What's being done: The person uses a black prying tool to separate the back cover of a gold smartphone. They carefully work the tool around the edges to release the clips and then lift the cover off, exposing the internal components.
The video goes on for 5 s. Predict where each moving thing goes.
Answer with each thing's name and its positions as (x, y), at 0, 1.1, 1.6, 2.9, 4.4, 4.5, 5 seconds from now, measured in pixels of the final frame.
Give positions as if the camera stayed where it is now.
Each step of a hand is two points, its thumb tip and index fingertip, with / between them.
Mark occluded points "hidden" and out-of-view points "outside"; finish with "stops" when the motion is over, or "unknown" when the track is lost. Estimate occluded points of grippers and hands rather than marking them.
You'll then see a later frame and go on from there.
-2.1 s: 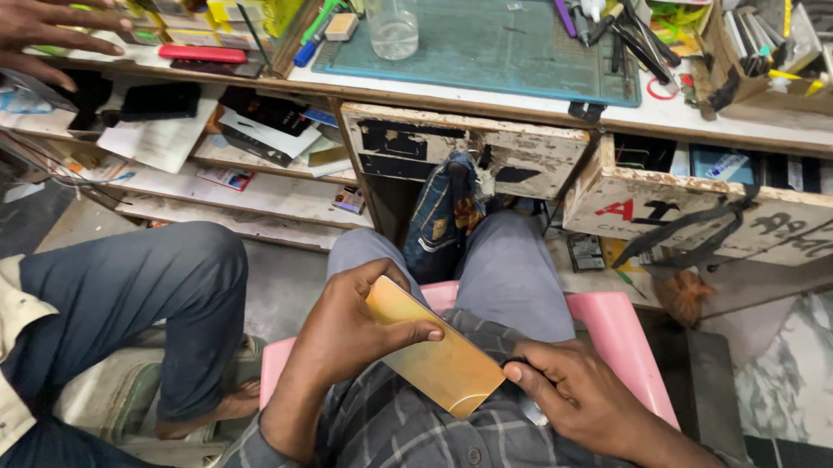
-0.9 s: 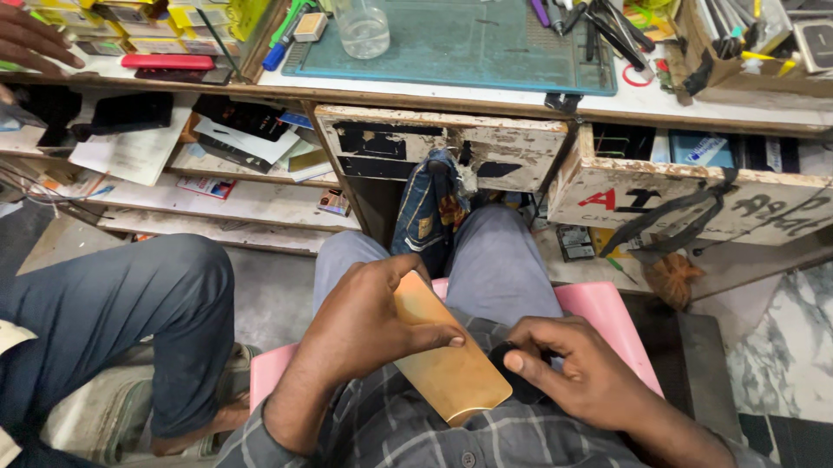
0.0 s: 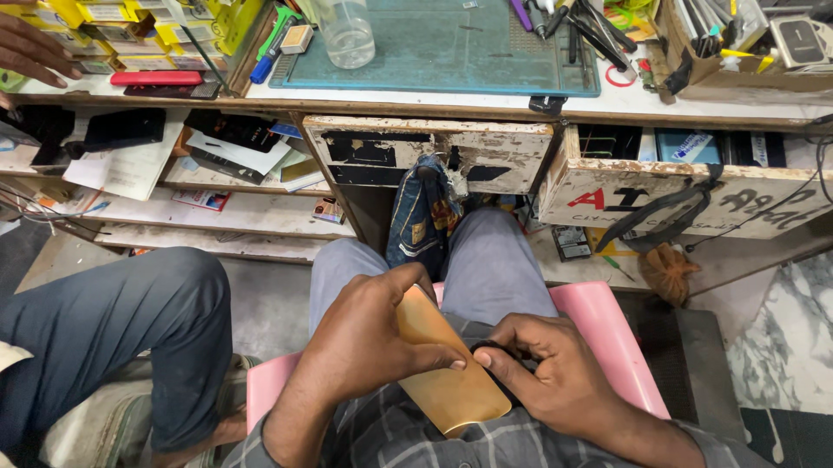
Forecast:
gold smartphone: (445, 361) (460, 367) (458, 352) (473, 363) (476, 359) (475, 350) (506, 356)
black prying tool: (492, 354) (478, 316) (479, 291) (509, 293) (525, 285) (528, 282) (575, 294)
left hand: (459, 366)/(423, 308) (480, 375)/(444, 309) (494, 336)/(435, 287) (505, 327)/(458, 316) (519, 331)/(468, 307) (521, 321)/(467, 290) (563, 321)/(510, 301)
right hand: (481, 357)/(488, 362) (466, 310)/(468, 315) (482, 301)/(479, 303) (491, 297)/(498, 296) (506, 293)/(508, 300) (511, 288)/(512, 297) (561, 294)/(557, 281)

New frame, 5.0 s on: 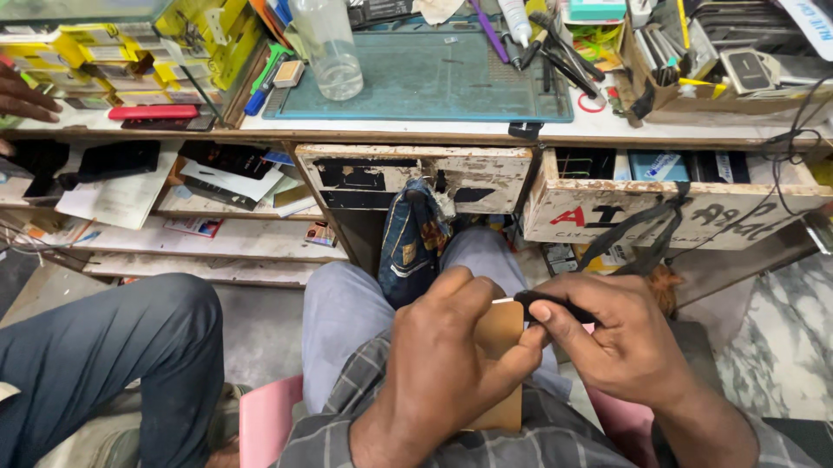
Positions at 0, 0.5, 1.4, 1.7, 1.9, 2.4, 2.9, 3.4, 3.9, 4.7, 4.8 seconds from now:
gold smartphone: (489, 368) (499, 381) (496, 379) (500, 376) (506, 365) (499, 331) (498, 368) (494, 370) (498, 368) (492, 370) (491, 369)
black prying tool: (553, 307) (549, 312) (568, 315) (572, 309) (569, 294) (542, 275) (555, 307) (553, 313) (569, 307) (569, 325) (570, 322)
left hand: (541, 332)/(492, 315) (546, 349)/(504, 329) (539, 356)/(505, 334) (543, 351)/(500, 330) (544, 348)/(505, 321) (523, 341)/(498, 307) (534, 339)/(507, 315) (533, 337)/(497, 322) (541, 340)/(505, 320) stops
right hand: (540, 307)/(536, 295) (543, 315)/(541, 312) (551, 327)/(568, 331) (566, 320)/(560, 328) (566, 307)/(556, 283) (540, 285)/(531, 269) (543, 312)/(540, 291) (537, 313)/(535, 296) (550, 307)/(546, 319) (542, 330)/(536, 333) (546, 328)/(535, 348)

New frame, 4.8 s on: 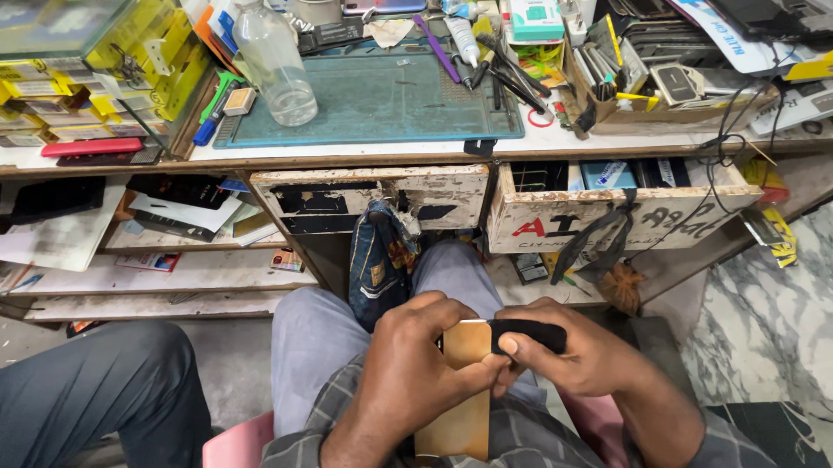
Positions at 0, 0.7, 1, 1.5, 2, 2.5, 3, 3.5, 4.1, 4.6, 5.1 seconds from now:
black prying tool: (528, 335) (514, 314) (504, 308) (486, 303) (485, 286) (480, 291) (472, 290) (490, 273) (498, 269) (480, 279) (481, 285)
left hand: (498, 362)/(469, 335) (489, 349)/(455, 322) (487, 346)/(457, 323) (489, 341)/(461, 321) (477, 338)/(444, 322) (477, 341)/(447, 325) (482, 337)/(446, 325) (499, 344)/(452, 321) (493, 349)/(453, 322) (499, 345)/(458, 327) (492, 346)/(457, 324)
right hand: (507, 343)/(499, 363) (495, 317)/(504, 342) (485, 316)/(486, 312) (478, 309)/(486, 313) (470, 294)/(484, 318) (462, 302)/(478, 321) (459, 300)/(479, 308) (481, 289)/(494, 295) (492, 282)/(494, 296) (475, 288)/(486, 301) (469, 290)/(491, 312)

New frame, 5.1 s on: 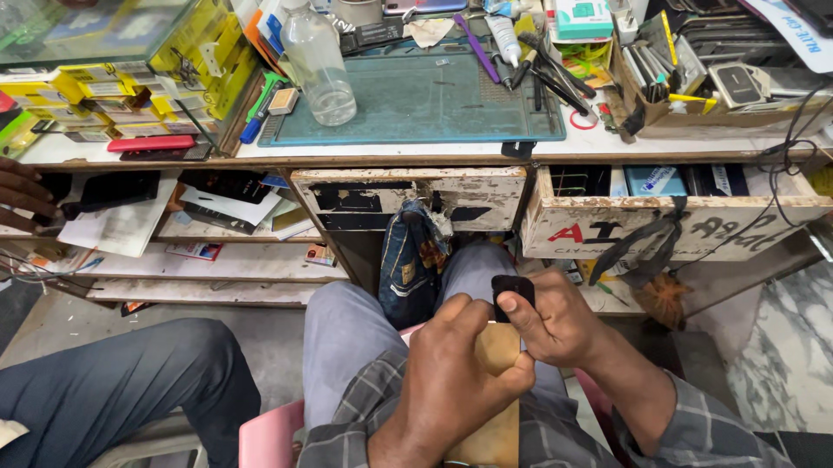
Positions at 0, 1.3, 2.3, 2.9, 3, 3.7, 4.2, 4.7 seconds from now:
gold smartphone: (487, 395) (438, 406) (429, 442) (431, 429) (431, 429) (414, 410) (403, 363) (403, 374)
black prying tool: (513, 294) (508, 423) (532, 437) (522, 423) (518, 422) (495, 378) (464, 357) (441, 385)
left hand: (523, 358)/(487, 333) (462, 434)/(455, 339) outside/(460, 380) (482, 464)/(451, 359) (479, 465)/(449, 360) (451, 433)/(429, 341) (397, 307)/(395, 301) (396, 319)/(390, 314)
right hand: (500, 299)/(523, 321) (497, 410)/(503, 425) (501, 432)/(522, 447) (494, 421)/(510, 437) (494, 421)/(506, 437) (487, 390)/(478, 380) (457, 362)/(455, 363) (423, 389)/(448, 388)

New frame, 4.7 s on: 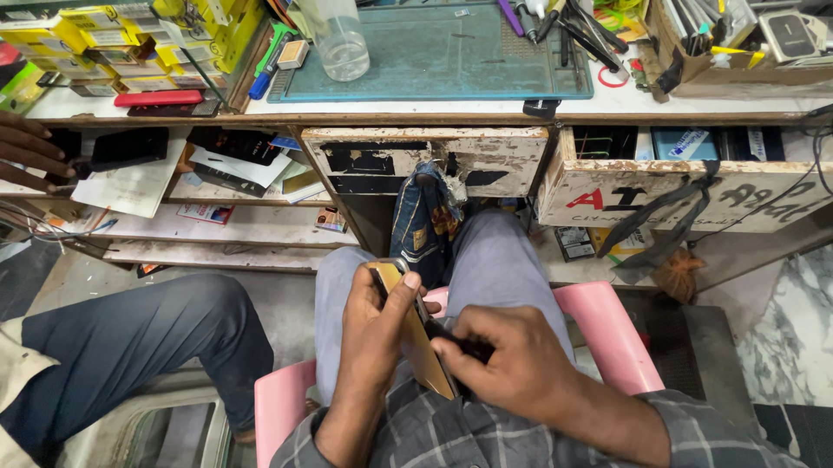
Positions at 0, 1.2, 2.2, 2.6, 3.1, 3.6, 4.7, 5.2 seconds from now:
gold smartphone: (416, 331) (387, 322) (392, 333) (391, 328) (395, 317) (396, 317) (436, 313) (454, 315)
black prying tool: (456, 343) (442, 359) (450, 379) (453, 373) (460, 355) (460, 359) (486, 274) (486, 263)
left hand: (410, 277)/(403, 272) (367, 290)/(368, 280) (404, 341)/(365, 263) (398, 336)/(362, 260) (396, 322)/(364, 253) (400, 322)/(364, 248) (462, 340)/(401, 239) (473, 344)/(423, 239)
right hand: (437, 346)/(462, 346) (442, 377)/(442, 351) (433, 386)/(439, 362) (437, 380)/(441, 356) (441, 358)/(447, 338) (443, 361)/(448, 341) (481, 281)/(476, 259) (484, 267)/(485, 254)

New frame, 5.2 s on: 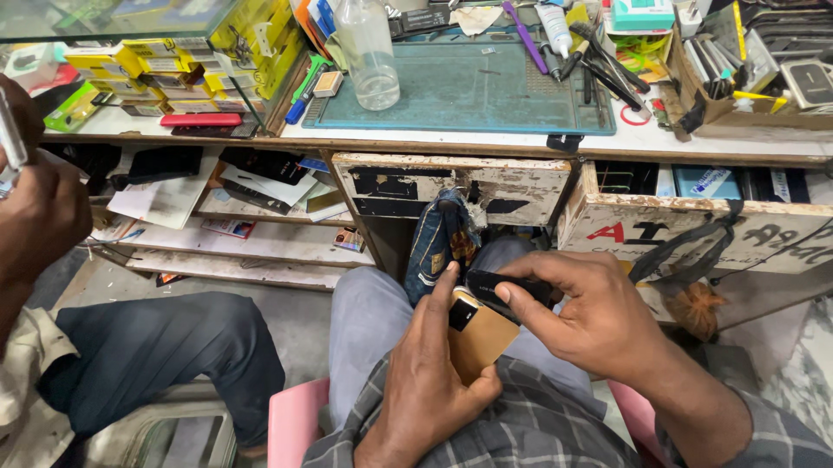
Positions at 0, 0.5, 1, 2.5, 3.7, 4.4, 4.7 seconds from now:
gold smartphone: (471, 338) (487, 340) (490, 332) (415, 316) (415, 330) (383, 318) (375, 305)
black prying tool: (505, 289) (505, 281) (549, 288) hidden hidden (452, 320) (454, 352)
left hand: (489, 368)/(444, 263) (500, 374)/(463, 263) (493, 363)/(464, 260) (405, 318)/(406, 272) (353, 280)/(392, 246) (294, 289)/(350, 240) (281, 293)/(331, 238)
right hand: (503, 293)/(504, 280) (504, 290)/(500, 273) (556, 294)/(555, 282) (438, 352)/(423, 294) (439, 342)/(422, 311) (459, 335)/(447, 309) (452, 348)/(440, 343)

